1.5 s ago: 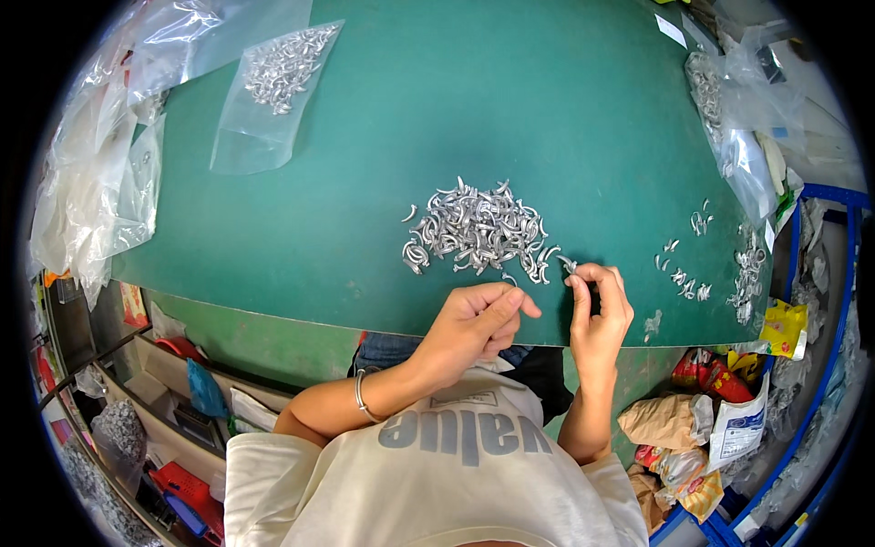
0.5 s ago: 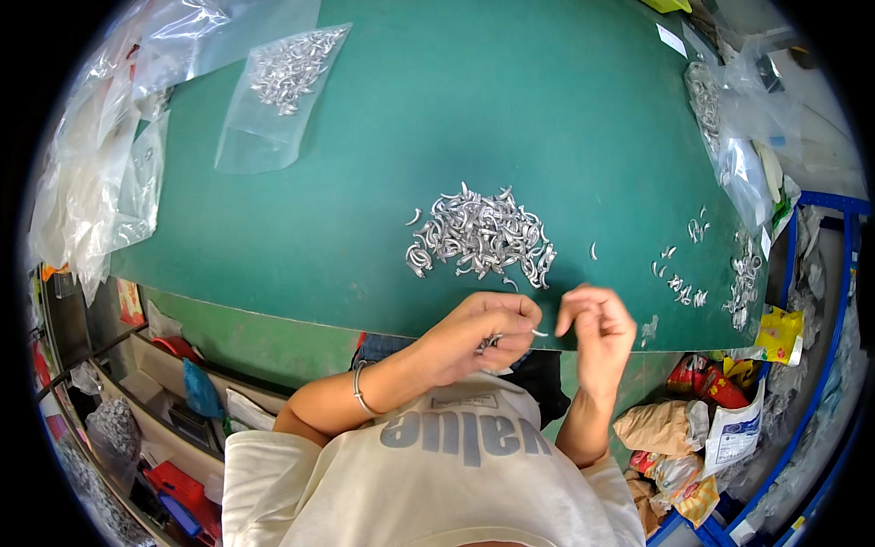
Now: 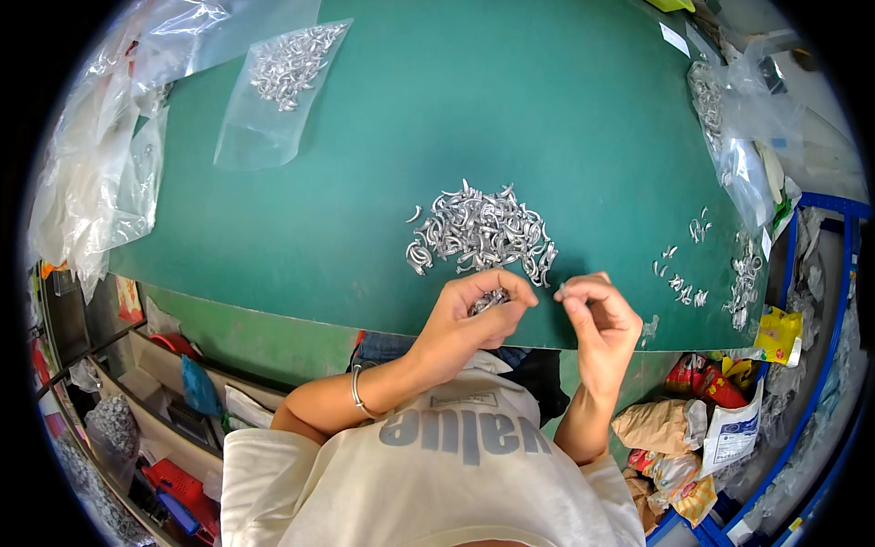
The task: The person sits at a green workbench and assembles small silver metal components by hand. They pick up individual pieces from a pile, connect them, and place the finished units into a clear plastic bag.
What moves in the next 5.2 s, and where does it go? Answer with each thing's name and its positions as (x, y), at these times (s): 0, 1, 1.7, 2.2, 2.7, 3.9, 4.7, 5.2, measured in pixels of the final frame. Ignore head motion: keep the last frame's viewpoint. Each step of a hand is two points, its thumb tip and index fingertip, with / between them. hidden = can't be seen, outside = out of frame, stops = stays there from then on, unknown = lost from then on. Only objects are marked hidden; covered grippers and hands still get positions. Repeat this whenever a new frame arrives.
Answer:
first handful of curved silver metal pieces: (488, 301) (488, 341) (474, 308) (475, 309) (482, 310) (480, 316) (473, 312) (477, 304)
curved silver metal piece: (559, 293) (513, 338) hidden hidden hidden hidden hidden hidden
curved silver metal piece: hidden hidden (535, 294) (534, 303) (525, 326) hidden hidden hidden
left hand: (519, 313)/(528, 302) (507, 300)/(505, 331) (527, 307)/(530, 290) (529, 312)/(533, 290) (511, 319)/(509, 329) (529, 318)/(529, 292) (522, 307)/(527, 296) (521, 302)/(512, 322)
right hand: (563, 298)/(566, 291) (567, 255)/(571, 234) (538, 298)/(542, 292) (536, 313)/(544, 305) (552, 286)/(562, 266) (539, 297)/(542, 286) (547, 305)/(545, 296) (541, 312)/(541, 308)

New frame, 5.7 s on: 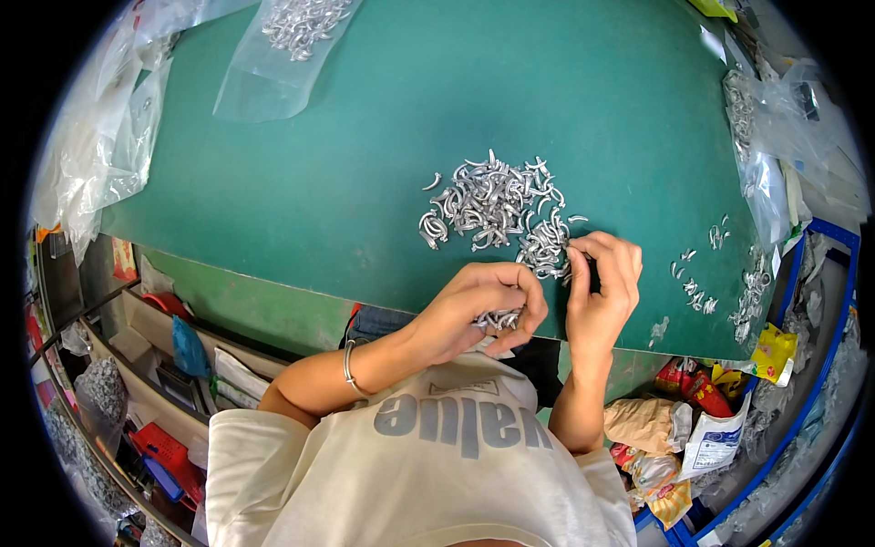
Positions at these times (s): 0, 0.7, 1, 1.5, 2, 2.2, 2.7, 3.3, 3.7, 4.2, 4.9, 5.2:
first handful of curved silver metal pieces: (498, 320) (488, 286) (491, 279) (495, 288) (483, 305) (492, 300) (490, 296) (487, 292) (488, 298) (504, 302) (484, 294) (488, 299)
curved silver metal piece: hidden hidden hidden hidden hidden hidden hidden (552, 301) (556, 309) (548, 323) hidden hidden
left hand: (529, 299)/(528, 316) (537, 291)/(542, 278) (544, 284)/(549, 284) (538, 293)/(548, 296) (501, 266)/(513, 294) (515, 251)/(535, 284) (517, 259)/(536, 287) (542, 297)/(546, 293) (542, 305)/(542, 306) (539, 311)/(537, 331) (521, 285)/(515, 321) (528, 302)/(528, 316)
right hand: (573, 252)/(581, 243) (555, 287)/(557, 277) (567, 288)/(563, 285) (558, 300)/(557, 294) (543, 267)/(553, 251) (547, 266)/(558, 250) (578, 257)/(582, 247) (557, 302)/(564, 287) (555, 312)/(568, 298) (556, 313)/(570, 295) (550, 263)/(557, 249) (550, 264)/(561, 251)

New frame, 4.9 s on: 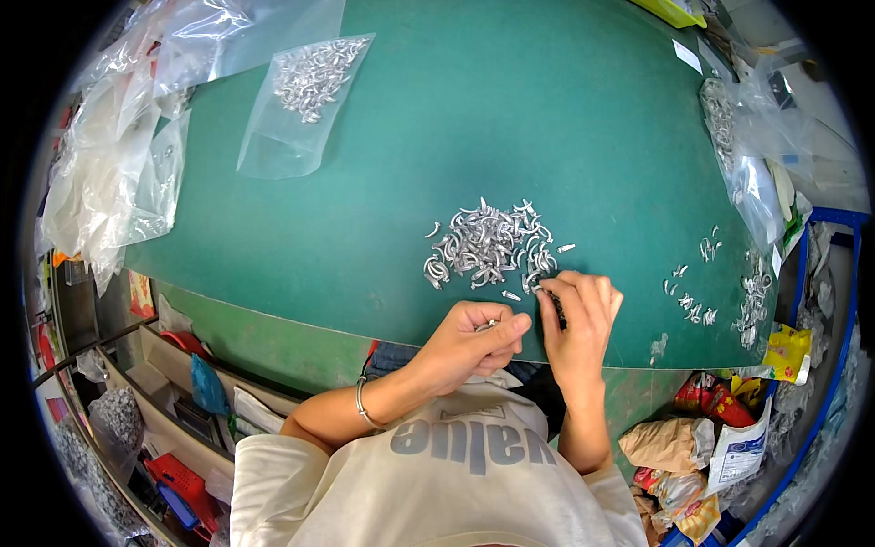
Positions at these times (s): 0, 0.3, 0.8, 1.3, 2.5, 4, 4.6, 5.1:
first handful of curved silver metal pieces: (485, 325) (489, 330) (485, 329) (482, 332) (465, 339) (475, 333) (472, 321) (467, 314)
curved silver metal piece: hidden (541, 286) (547, 317) (540, 330) hidden hidden hidden hidden
curved silver metal piece: (511, 295) (511, 295) (511, 295) (511, 295) (510, 296) (526, 329) hidden hidden
left hand: (517, 315)/(514, 348) (525, 330)/(527, 343) (530, 333)/(532, 315) (528, 334)/(535, 312) (481, 298)/(479, 331) (520, 341)/(525, 325) (504, 332)/(498, 330) (500, 300)/(516, 320)
right hand: (545, 294)/(551, 281) (546, 295)/(555, 282) (554, 314)/(558, 310) (541, 331)/(549, 332) (518, 305)/(522, 290) (538, 329)/(524, 329) (557, 304)/(565, 288) (538, 290)/(542, 275)

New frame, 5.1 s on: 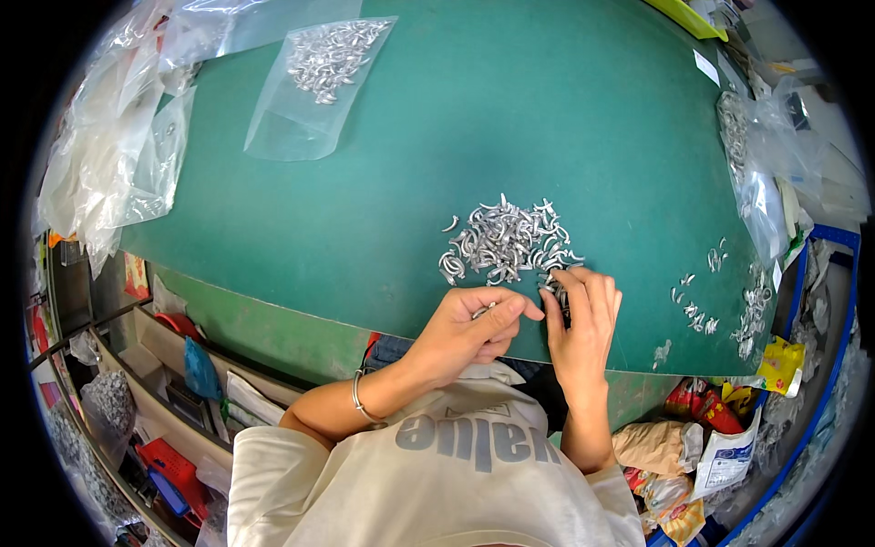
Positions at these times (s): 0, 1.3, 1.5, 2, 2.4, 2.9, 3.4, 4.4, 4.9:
first handful of curved silver metal pieces: (481, 312) (493, 320) (496, 318) (499, 342) (500, 331) (501, 317) (503, 316) (415, 293) (293, 131)
curved silver metal piece: hidden (554, 331) (554, 331) (524, 337) hidden hidden hidden hidden hidden
curved silver metal piece: hidden hidden hidden hidden (574, 272) (556, 316) (557, 326) hidden hidden
left hand: (517, 300)/(531, 321) (538, 324)/(541, 321) (539, 322)/(542, 326) (521, 314)/(520, 330) (524, 296)/(522, 311) (548, 322)/(552, 309) (541, 318)/(548, 324) (412, 240)/(423, 268) (270, 122)/(288, 101)
right hand: (551, 290)/(557, 276) (557, 335)/(571, 317) (558, 333)/(570, 320) (597, 288)/(600, 276) (582, 280)/(587, 279) (561, 321)/(564, 319) (573, 324)/(572, 321) (562, 301)/(581, 282) (555, 304)/(565, 289)

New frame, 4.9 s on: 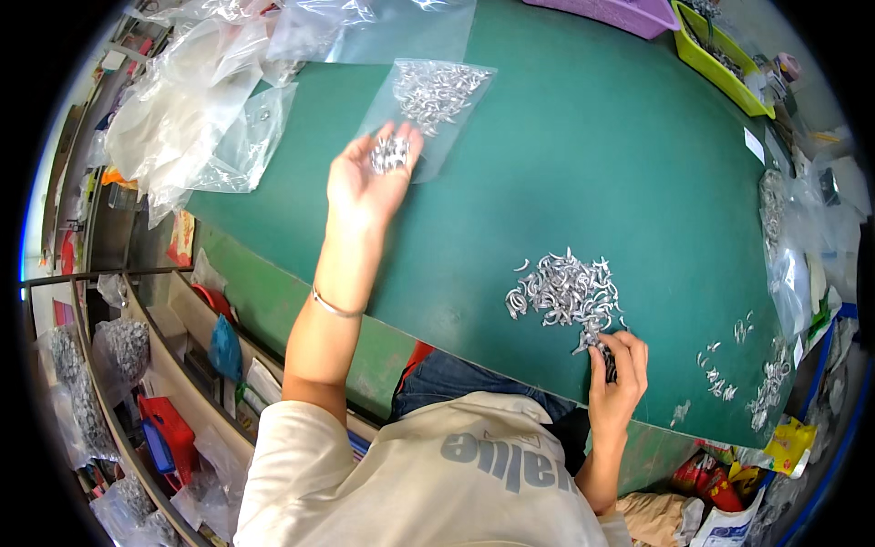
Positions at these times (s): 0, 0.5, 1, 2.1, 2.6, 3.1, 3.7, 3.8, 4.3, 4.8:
curved silver metal piece: hidden hidden (591, 384) (535, 360) hidden hidden hidden hidden hidden hidden
curved silver metal piece: hidden hidden hidden hidden hidden hidden hidden (580, 334) (566, 350) hidden
left hand: (372, 140)/(388, 124) (417, 192)/(395, 149) (577, 385)/(586, 374) (534, 356)/(541, 358) (555, 354)/(563, 341) (547, 339)/(551, 352) (549, 344)/(561, 337) (554, 351)/(564, 333) (555, 354)/(564, 345) (546, 347)/(559, 355)
right hand: (594, 351)/(605, 339) (616, 360)/(624, 346) (580, 391)/(593, 375) (584, 322)/(589, 314) (569, 357)/(575, 351) (582, 332)/(591, 320) (595, 324)/(601, 320) (583, 336)/(590, 333) (567, 353)/(571, 353) (589, 320)/(594, 306)

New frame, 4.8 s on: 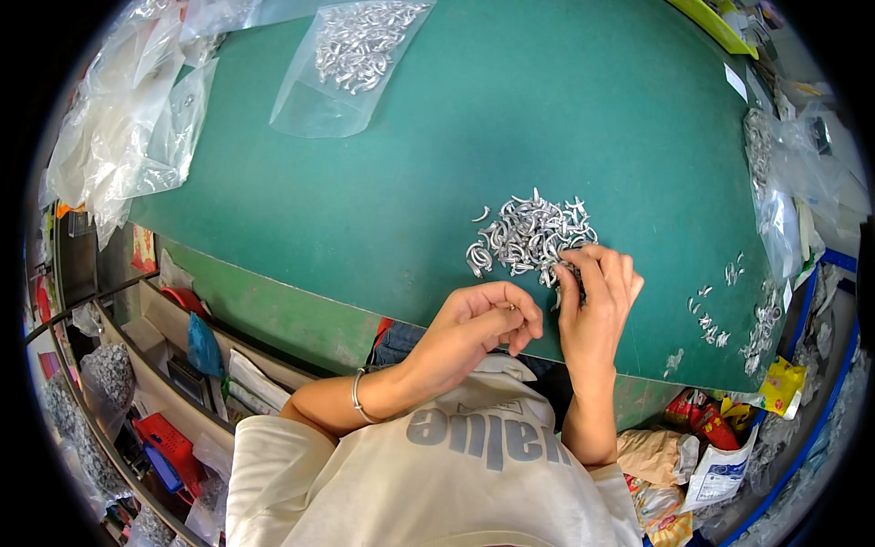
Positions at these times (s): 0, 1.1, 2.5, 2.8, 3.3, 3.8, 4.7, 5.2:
curved silver metal piece: hidden (554, 321) (552, 331) (527, 335) hidden hidden hidden hidden
left hand: (519, 308)/(535, 316) (537, 321)/(544, 316) (538, 320)/(537, 328) (522, 306)/(531, 319) (543, 322)/(550, 300) (539, 324)/(547, 317) (520, 301)/(534, 316) (542, 316)/(547, 308)
right hand: (566, 270)/(571, 254) (551, 322)/(554, 308) (555, 328)/(563, 320) (566, 275)/(569, 261) (563, 307)/(572, 301) (559, 325)/(571, 315) (573, 262)/(578, 254) (557, 314)/(557, 308)

